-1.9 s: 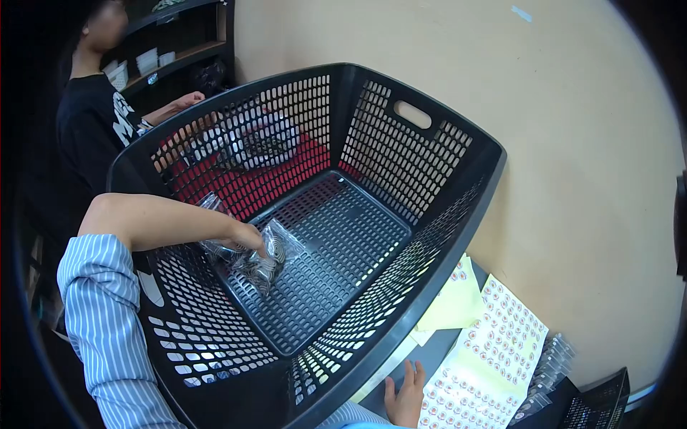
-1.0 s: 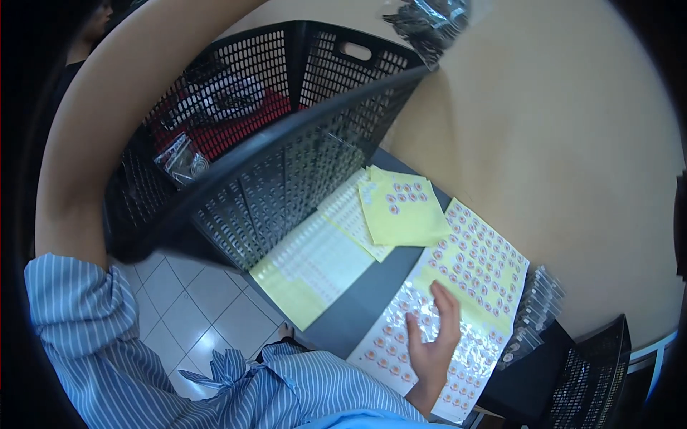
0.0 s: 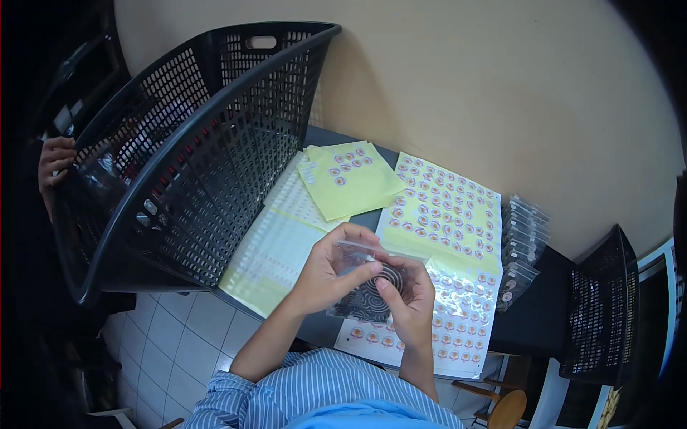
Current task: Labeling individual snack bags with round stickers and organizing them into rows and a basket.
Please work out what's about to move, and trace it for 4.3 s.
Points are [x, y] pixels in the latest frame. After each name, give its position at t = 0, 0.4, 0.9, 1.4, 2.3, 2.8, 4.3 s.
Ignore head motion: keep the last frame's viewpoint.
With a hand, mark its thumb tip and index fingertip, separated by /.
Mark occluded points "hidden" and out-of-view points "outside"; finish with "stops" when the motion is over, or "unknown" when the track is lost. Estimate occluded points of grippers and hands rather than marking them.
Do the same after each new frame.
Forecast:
clear bag of spiral snacks: [371, 285] [360, 289] [358, 297] [350, 297] [335, 271] [281, 208] [293, 240]
yellow sheet of small white labels: [270, 261] [270, 261] [270, 261] [270, 261] [270, 261] [271, 288] [280, 301]
left hand: [376, 268]/[373, 242] [365, 269]/[361, 251] [367, 279]/[352, 243] [344, 269]/[323, 215] [320, 287]/[320, 242] [265, 219]/[266, 197] [284, 251]/[278, 231]
right hand: [379, 279]/[387, 259] [376, 268]/[380, 262] [376, 277]/[380, 273] [372, 279]/[376, 278] [388, 254]/[368, 243] [275, 290]/[271, 272] [278, 321]/[277, 318]

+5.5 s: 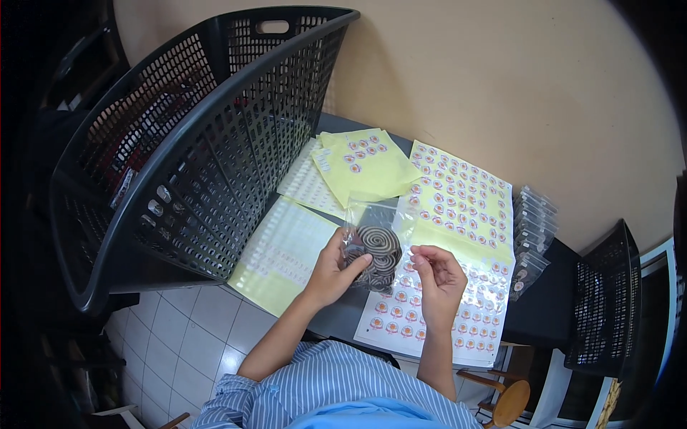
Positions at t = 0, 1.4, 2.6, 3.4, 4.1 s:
clear bag of spiral snacks: [376, 247] [381, 268] [368, 270] [314, 251] [317, 251]
small white label: [413, 257] [383, 250] [363, 246] hidden hidden
left hand: [368, 258]/[365, 233] [377, 285]/[370, 242] [369, 288]/[360, 244] [307, 256]/[288, 229] [311, 257]/[293, 230]
right hand: [417, 259]/[420, 247] [379, 250]/[407, 217] [371, 246]/[398, 215] [345, 168]/[356, 161] [354, 161]/[359, 162]

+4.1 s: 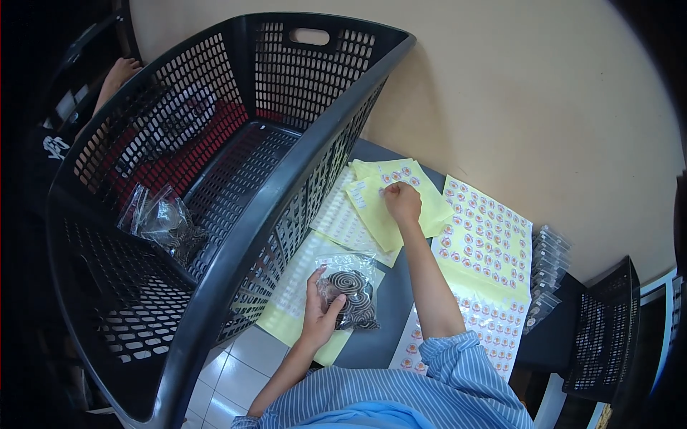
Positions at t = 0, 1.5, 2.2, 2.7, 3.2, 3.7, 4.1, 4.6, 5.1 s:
clear bag of spiral snacks: [349, 291] [405, 295] [408, 295] [423, 309] [458, 319] [495, 335] [502, 344] [575, 317] [539, 286]
small white label: hidden [386, 259] [391, 263] [407, 274] [446, 287] [491, 304] [548, 305] [586, 303] hidden
round pink logo sticker: [383, 192] [414, 305] [419, 307] [423, 318] [457, 327] [494, 339] [502, 349] [571, 321] [535, 292]
left hand: [343, 297]/[324, 267] [407, 324]/[384, 269] [409, 329]/[387, 275] [420, 331]/[405, 283] [450, 333]/[445, 298] [489, 349]/[490, 315] [497, 343]/[491, 325] [446, 319]/[439, 291] [374, 322]/[367, 304]
right hand: [385, 192]/[389, 192] [422, 306]/[444, 275] [424, 307]/[449, 280] [430, 322]/[457, 278] [469, 326]/[489, 290] [506, 334]/[522, 304] [505, 360]/[537, 321] [561, 328]/[569, 323] [532, 301]/[538, 295]

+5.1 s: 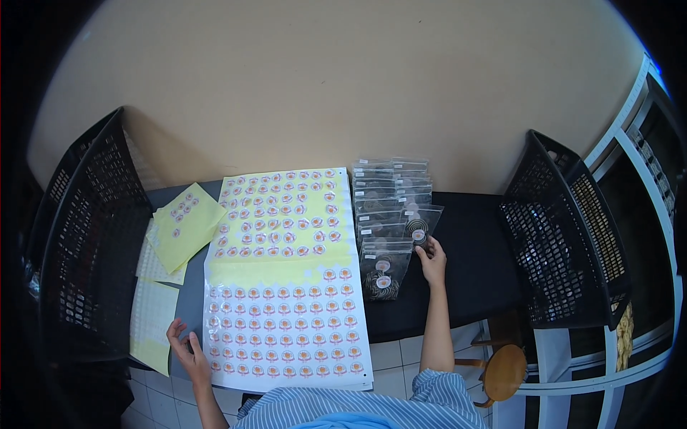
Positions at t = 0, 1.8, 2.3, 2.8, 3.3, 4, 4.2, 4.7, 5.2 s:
clear bag of spiral snacks: hidden hidden [59, 318] [72, 312] hidden [80, 266] [112, 305] [139, 316] [141, 319]
right hand: [417, 247]/[426, 236] [222, 342]/[213, 318] [193, 334]/[191, 311] [193, 339]/[193, 317] [181, 331]/[175, 314] [218, 291]/[221, 270] [164, 288]/[176, 253] [148, 302]/[150, 295] [147, 302]/[151, 301]

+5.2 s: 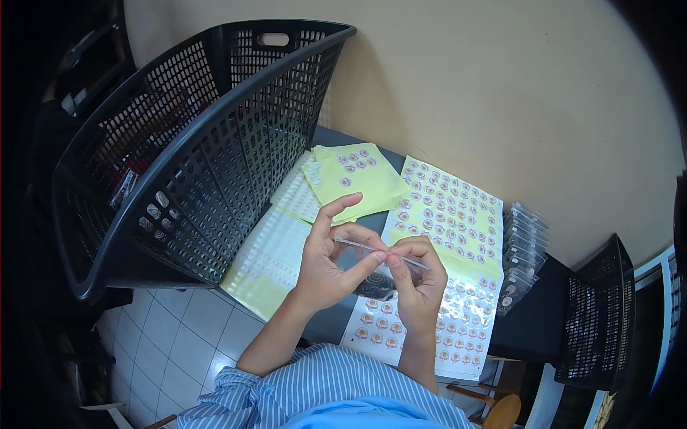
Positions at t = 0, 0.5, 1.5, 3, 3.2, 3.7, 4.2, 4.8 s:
clear bag of spiral snacks: [377, 273] [376, 272] [342, 266] [312, 254] [313, 254] stops
left hand: [380, 258]/[355, 195] [365, 247]/[329, 186] [311, 235]/[284, 191] [314, 265]/[312, 247] stops
right hand: [389, 257]/[393, 257] [389, 258]/[394, 258] [377, 259]/[364, 259] [346, 194]/[360, 185] [345, 194]/[358, 187] [348, 196]/[360, 184] [349, 192]/[366, 181] [359, 179]/[362, 178]

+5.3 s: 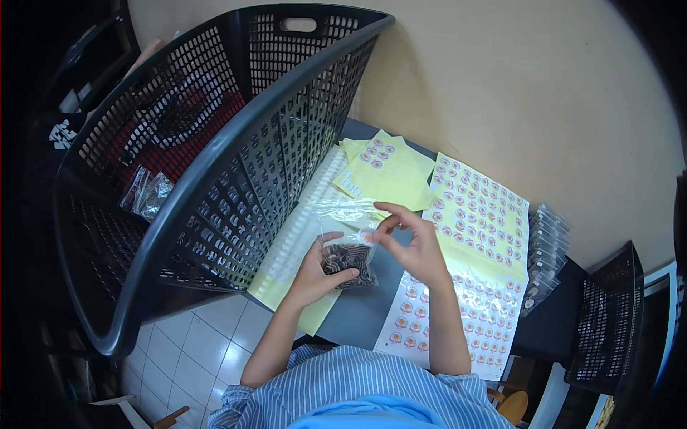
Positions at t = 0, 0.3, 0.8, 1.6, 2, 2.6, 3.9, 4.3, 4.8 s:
clear bag of spiral snacks: [349, 249] [372, 261] [391, 267] [398, 272] [404, 270] [414, 272] [288, 309] [309, 253] [322, 252]
yellow sheet of small white labels: [292, 268] [292, 268] [292, 268] [292, 268] [292, 268] [292, 268] [292, 268] [331, 293] [335, 298]
round pink logo sticker: [368, 237] [389, 268] [408, 273] [416, 277] [421, 275] [426, 279] hidden hidden [320, 240]
left hand: [358, 274]/[343, 235] [384, 290]/[371, 239] [398, 295]/[387, 243] [407, 301]/[397, 247] [411, 301]/[402, 247] [416, 304]/[404, 244] [271, 305]/[294, 297] [300, 240]/[320, 237] [313, 235]/[330, 230]
right hand: [382, 232]/[382, 214] [393, 262]/[402, 218] [408, 268]/[420, 226] [417, 271]/[435, 231] [424, 266]/[468, 233] [414, 282]/[471, 236] [333, 299]/[341, 270] [346, 328]/[352, 295] [317, 324]/[318, 298]

